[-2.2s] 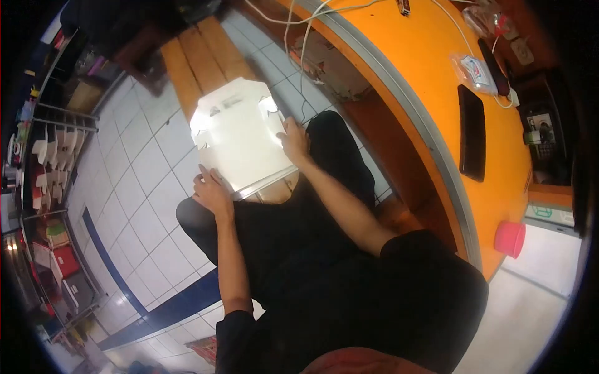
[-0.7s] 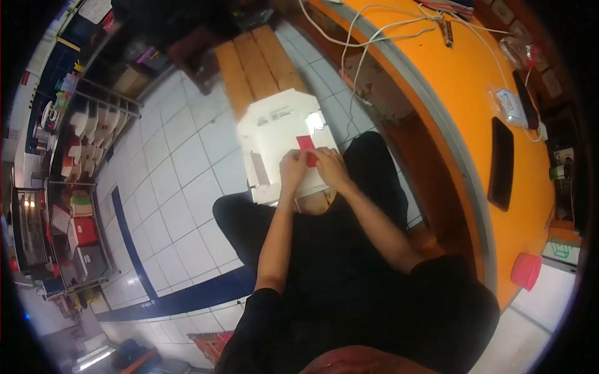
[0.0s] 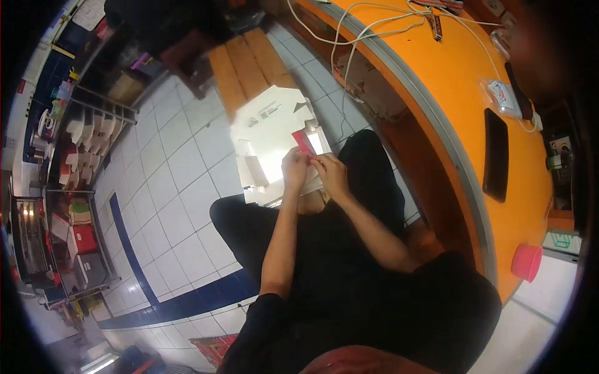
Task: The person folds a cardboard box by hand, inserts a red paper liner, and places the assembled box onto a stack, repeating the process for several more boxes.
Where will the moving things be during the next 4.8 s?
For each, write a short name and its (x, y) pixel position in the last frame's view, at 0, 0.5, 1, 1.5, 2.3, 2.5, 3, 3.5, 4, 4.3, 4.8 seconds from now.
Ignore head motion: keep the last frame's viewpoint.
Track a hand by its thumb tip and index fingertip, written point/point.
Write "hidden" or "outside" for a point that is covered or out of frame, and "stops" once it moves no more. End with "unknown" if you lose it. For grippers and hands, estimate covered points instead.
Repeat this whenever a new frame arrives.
white and red cardboard box: (274, 141) (281, 144) (267, 155) (246, 154) (266, 149) (268, 155) (284, 153) (286, 155) (281, 154) stops
left hand: (304, 150)/(305, 146) (264, 158)/(259, 148) (252, 171)/(258, 175) (245, 163)/(247, 167) (257, 159)/(260, 162) (239, 161)/(248, 160) (266, 173)/(265, 173) (265, 172)/(260, 171) (309, 153)/(307, 156) (304, 150)/(305, 152) (291, 160)/(287, 155)
right hand: (314, 158)/(315, 154) (319, 151)/(321, 144) (314, 149)/(313, 142) (278, 207)/(270, 197) (272, 180)/(274, 176) (278, 184)/(279, 178) (277, 178)/(271, 166) (319, 121)/(323, 119) (308, 142)/(314, 146) (309, 137)/(313, 141) (311, 153)/(316, 148)

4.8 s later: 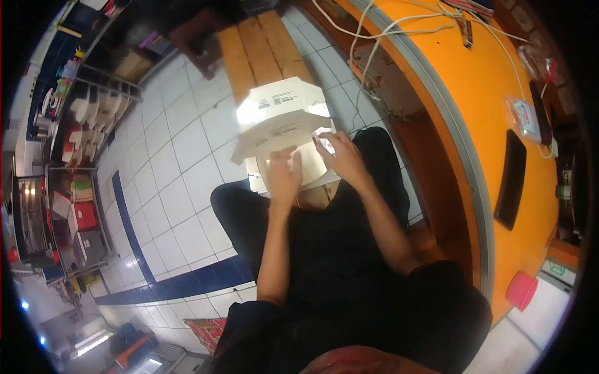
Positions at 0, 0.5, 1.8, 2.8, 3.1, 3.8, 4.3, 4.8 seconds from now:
white and red cardboard box: (280, 101) (280, 101) (294, 134) (290, 134) (288, 133) (281, 126) (287, 133) (284, 124)
left hand: (298, 154)/(294, 148) (266, 187)/(266, 186) (259, 164)/(250, 163) (284, 167)/(276, 153) (285, 160)/(277, 149) (310, 134)/(313, 132) (304, 147)/(301, 129) (257, 153)/(266, 150)
right hand: (320, 148)/(325, 143) (317, 170)/(318, 163) (342, 127)/(339, 135) (320, 150)/(320, 133) (322, 151)/(319, 139) (331, 150)/(333, 141) (324, 143)/(329, 136) (329, 140)/(330, 133)

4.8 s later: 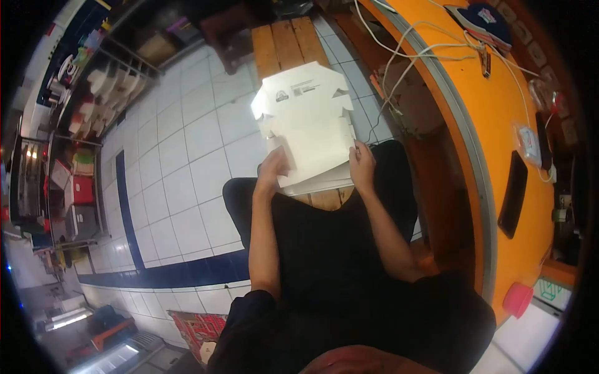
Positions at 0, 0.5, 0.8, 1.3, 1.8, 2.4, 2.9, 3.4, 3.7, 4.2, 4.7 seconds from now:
white and red cardboard box: (306, 126) (296, 134) (287, 133) (291, 128) (305, 135) (312, 144) (309, 142) (302, 146) (300, 152) (302, 154) (159, 219)
left hand: (280, 148)/(287, 147) (291, 153)/(289, 148) (290, 148)/(284, 143) (299, 149)/(292, 144) (271, 145)/(278, 148) (292, 155)/(289, 154) (283, 158)/(279, 157) (333, 148)/(329, 153) (327, 146)/(328, 152) (292, 198)/(286, 188) (190, 246)/(189, 248)
right hand: (351, 146)/(352, 139) (346, 147)/(347, 140) (318, 174)/(317, 158) (310, 166)/(315, 166) (304, 173)/(304, 167) (293, 163)/(292, 155) (346, 121)/(354, 120) (335, 135)/(338, 142) (331, 143)/(335, 145) (334, 184)/(337, 175) (332, 154)/(341, 132)

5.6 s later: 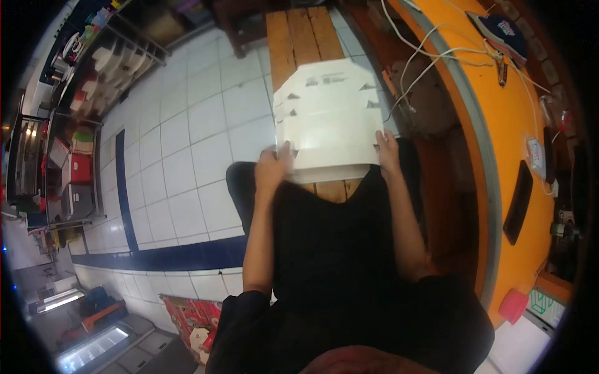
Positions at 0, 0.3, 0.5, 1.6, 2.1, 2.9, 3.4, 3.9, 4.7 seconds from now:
white and red cardboard box: (329, 120) (318, 127) (317, 126) (314, 129) (319, 122) (292, 127) (295, 121) (308, 126) (326, 135)
left hand: (284, 144)/(274, 146) (303, 157)/(288, 142) (318, 160)/(297, 143) (347, 143)/(347, 137) (279, 139)/(277, 137) (301, 143)/(296, 138) (305, 140)/(299, 139) (280, 132)/(287, 136) (301, 147)/(299, 148)
right hand: (375, 129)/(372, 129) (348, 144)/(353, 132) (338, 157)/(343, 140) (352, 151)/(353, 147) (361, 144)/(362, 143) (335, 158)/(341, 143) (316, 163)/(321, 164) (313, 168)/(316, 163) (320, 150)/(322, 141)

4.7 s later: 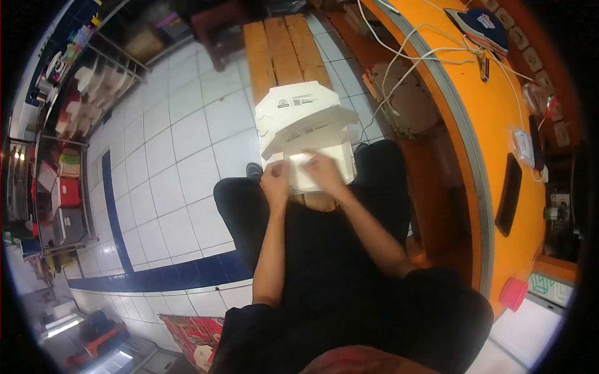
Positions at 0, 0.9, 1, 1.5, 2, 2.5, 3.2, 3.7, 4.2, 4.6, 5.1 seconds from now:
white and red cardboard box: (310, 146) (301, 152) (301, 156) (306, 157) (144, 270) hidden hidden hidden hidden hidden hidden
white and red cardboard box: (296, 105) (296, 105) (296, 105) (296, 105) (296, 105) (296, 105) (324, 120) (316, 132) (319, 132) (316, 129) (329, 132)
left hand: (286, 160)/(284, 161) (331, 151)/(332, 155) (330, 148)/(331, 153) (291, 197)/(288, 191) (178, 284)/(176, 291) (213, 268)/(193, 267) (271, 156)/(264, 154) (297, 171)/(280, 156) (324, 149)/(311, 145) (323, 145)/(325, 148) (327, 154)/(327, 142)
right hand: (305, 162)/(307, 152) (334, 147)/(337, 149) (334, 150)/(338, 147) (336, 185)/(338, 179) (334, 143)/(342, 123) (341, 144)/(355, 138) (358, 130)/(357, 133) (324, 164)/(326, 144) (338, 168)/(331, 147) (342, 163)/(344, 152) (339, 152)/(342, 144)

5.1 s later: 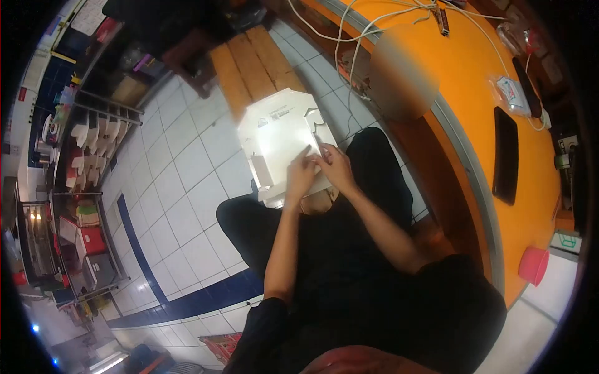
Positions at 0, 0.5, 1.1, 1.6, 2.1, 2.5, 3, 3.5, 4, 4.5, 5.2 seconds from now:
white and red cardboard box: (284, 143) (270, 147) (256, 154) (262, 149) (273, 151) (286, 153) (293, 155) (285, 158) (283, 158) (285, 160) (195, 343)
left hand: (308, 158)/(306, 146) (250, 172)/(254, 170) (263, 167)/(261, 165) (275, 165)/(272, 166) (243, 167)/(254, 164) (262, 171)/(267, 172) (275, 173)/(274, 173) (318, 164)/(310, 165) (313, 150)/(315, 155) (284, 204)/(277, 196) (218, 333)/(211, 338)
right hand: (320, 153)/(322, 144) (321, 151)/(320, 144) (289, 203)/(280, 192) (286, 183)/(291, 181) (288, 189)/(289, 183) (282, 186)/(281, 177) (288, 174)/(287, 162) (321, 137)/(325, 139) (313, 148)/(319, 149) (324, 183)/(320, 172) (320, 143)/(334, 126)

